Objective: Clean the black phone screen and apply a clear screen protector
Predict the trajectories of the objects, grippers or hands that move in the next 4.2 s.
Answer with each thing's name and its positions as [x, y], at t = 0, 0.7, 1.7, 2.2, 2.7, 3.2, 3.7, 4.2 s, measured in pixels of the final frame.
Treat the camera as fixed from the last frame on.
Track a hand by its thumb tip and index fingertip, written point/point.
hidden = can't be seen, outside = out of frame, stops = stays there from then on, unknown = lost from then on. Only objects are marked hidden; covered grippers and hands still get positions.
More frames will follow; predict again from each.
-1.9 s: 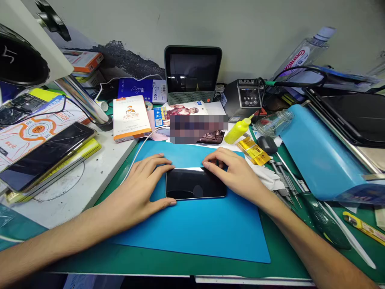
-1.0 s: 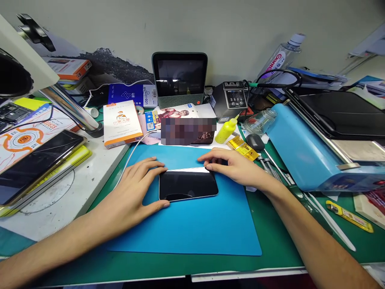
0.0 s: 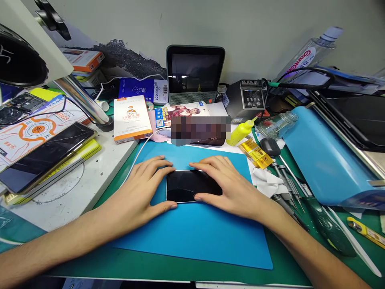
white cleaning cloth: [268, 183] [268, 183] [268, 183] [268, 183] [229, 180] [211, 221] [190, 216] [198, 221]
left hand: [175, 201]/[176, 170] [176, 201]/[177, 171] [172, 199]/[182, 180] [175, 198]/[180, 179] [176, 201]/[182, 178] [183, 229]/[192, 204] [184, 225]/[178, 218] [178, 229]/[181, 229]
right hand: [195, 195]/[189, 166] [191, 200]/[187, 165] [195, 203]/[189, 169] [266, 176]/[264, 160] [233, 188]/[231, 181] [211, 230]/[197, 223] [198, 215]/[195, 195] [192, 219]/[202, 186]

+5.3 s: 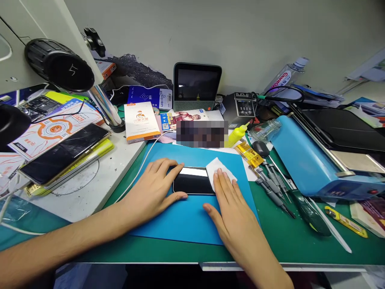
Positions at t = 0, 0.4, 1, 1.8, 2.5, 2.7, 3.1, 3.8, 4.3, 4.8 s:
white cleaning cloth: [220, 173] [220, 183] [217, 181] [205, 171] [188, 172] [182, 169] [173, 168] [189, 178] [189, 171] [196, 170]
left hand: [187, 193]/[186, 166] [187, 192]/[184, 165] [187, 192]/[184, 165] [187, 191]/[186, 167] [164, 157]/[167, 143] [156, 153]/[164, 140] [155, 154]/[165, 142] [158, 156]/[169, 146] [159, 155]/[171, 147] [164, 159]/[176, 154]
right hand: [203, 202]/[213, 170] [207, 222]/[216, 189] [200, 226]/[213, 186] [183, 208]/[198, 175] [169, 207]/[183, 175] [165, 204]/[178, 174] [155, 201]/[168, 172] [181, 211]/[184, 183] [185, 201]/[187, 174] [187, 198]/[191, 172]

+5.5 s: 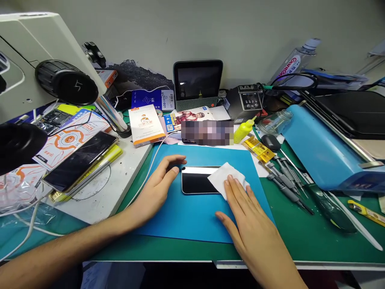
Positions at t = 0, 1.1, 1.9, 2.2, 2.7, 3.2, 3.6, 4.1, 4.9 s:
white cleaning cloth: [227, 178] [227, 178] [225, 172] [221, 167] [225, 172] [225, 174] [226, 178] [221, 181] [212, 173]
right hand: [215, 210]/[223, 179] [215, 214]/[223, 179] [215, 205]/[222, 172] [211, 197]/[218, 165] [211, 203]/[222, 170] [210, 205]/[222, 171] [211, 215]/[222, 179] [207, 218]/[216, 183] [198, 202]/[208, 172]

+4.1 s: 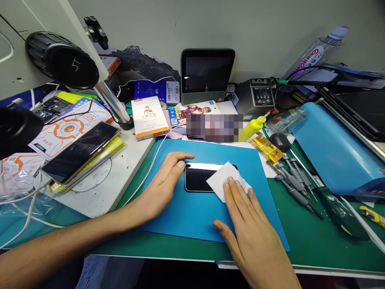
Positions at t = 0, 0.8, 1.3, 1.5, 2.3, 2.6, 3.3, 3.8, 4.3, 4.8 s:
white cleaning cloth: [227, 180] [218, 171] [208, 170] [208, 177] [188, 167] [188, 171] [195, 169] [203, 172] [208, 171] [216, 171]
left hand: [181, 160]/[193, 157] [180, 159]/[192, 156] [180, 158]/[192, 156] [181, 160]/[192, 157] [171, 151]/[185, 150] [171, 153]/[184, 150] [173, 153]/[184, 150] [175, 155]/[185, 151] [177, 157]/[186, 151] [178, 158]/[186, 152]
right hand: [211, 217]/[222, 182] [202, 201]/[213, 170] [189, 202]/[203, 170] [187, 217]/[199, 181] [172, 200]/[183, 170] [170, 207]/[181, 175] [178, 203]/[191, 171] [186, 204]/[197, 174] [190, 203]/[202, 173] [200, 203]/[210, 173]

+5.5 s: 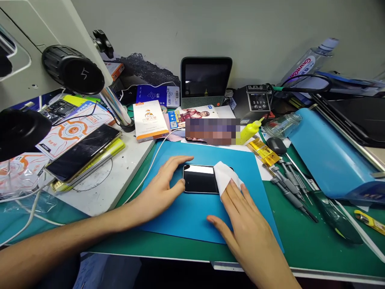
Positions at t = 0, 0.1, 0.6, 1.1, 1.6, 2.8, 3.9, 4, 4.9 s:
white cleaning cloth: [226, 177] [226, 170] [231, 169] [233, 169] [238, 175] [265, 175] stops
left hand: [183, 180]/[193, 158] [184, 181]/[194, 158] [186, 183]/[196, 161] [187, 188]/[205, 169] [186, 190]/[211, 191] [182, 190]/[192, 181] stops
right hand: [207, 215]/[216, 182] [207, 203]/[216, 175] [212, 204]/[222, 175] [213, 201]/[224, 175] [249, 185]/[242, 177] [231, 187]/[226, 169] stops

